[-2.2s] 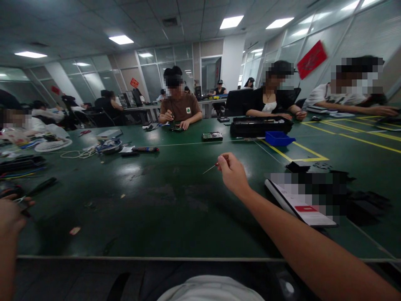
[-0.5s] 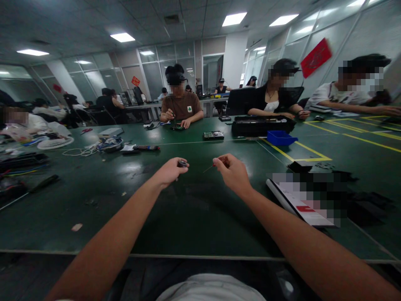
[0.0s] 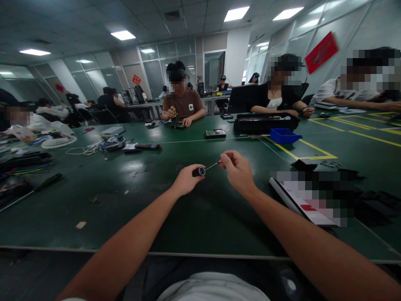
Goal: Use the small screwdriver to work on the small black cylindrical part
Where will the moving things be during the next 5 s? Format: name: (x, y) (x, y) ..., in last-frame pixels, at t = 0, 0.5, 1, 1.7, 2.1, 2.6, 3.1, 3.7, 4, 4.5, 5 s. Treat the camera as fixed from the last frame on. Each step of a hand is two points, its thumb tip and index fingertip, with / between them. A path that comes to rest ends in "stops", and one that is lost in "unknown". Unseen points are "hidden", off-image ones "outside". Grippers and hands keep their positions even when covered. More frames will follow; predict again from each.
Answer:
right hand: (223, 154)/(221, 158) (221, 155)/(220, 159) (217, 156)/(221, 165) (222, 158)/(217, 160) (223, 154)/(220, 159) (222, 155)/(220, 160) (227, 154)/(224, 158) (224, 155)/(221, 160) (225, 155)/(223, 160) (227, 153)/(225, 158) (231, 151)/(228, 155)

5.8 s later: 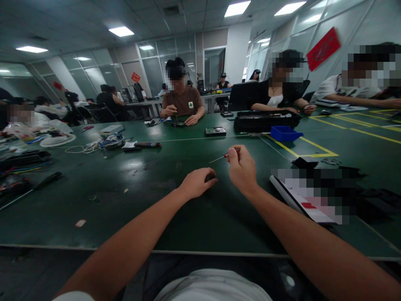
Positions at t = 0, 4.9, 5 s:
small black cylindrical part: (207, 177) hidden (122, 171)
right hand: (231, 148)/(228, 151) (224, 151)/(222, 156) (223, 153)/(221, 156)

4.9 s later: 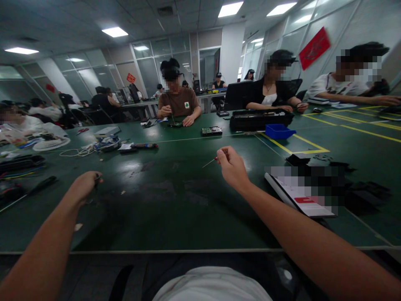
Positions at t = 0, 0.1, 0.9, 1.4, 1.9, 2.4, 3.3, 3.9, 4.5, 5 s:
small black cylindrical part: hidden (118, 173) (194, 172) (192, 170) stops
right hand: (218, 150)/(217, 155) (217, 152)/(216, 156) (215, 152)/(214, 156) (212, 155)/(211, 158) (208, 157)/(214, 166) (213, 157)/(208, 158) (219, 150)/(217, 155) (214, 154)/(212, 159) (209, 156)/(210, 162) (214, 155)/(212, 154)

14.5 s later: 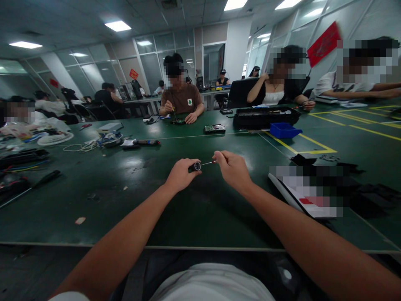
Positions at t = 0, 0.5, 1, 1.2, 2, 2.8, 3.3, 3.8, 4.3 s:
right hand: (216, 152)/(213, 160) (219, 154)/(216, 149) (226, 149)/(223, 155) (223, 148)/(221, 154) (219, 151)/(217, 154) (217, 154)/(214, 158) (217, 154)/(212, 152) (223, 150)/(219, 157) (220, 148)/(219, 154)

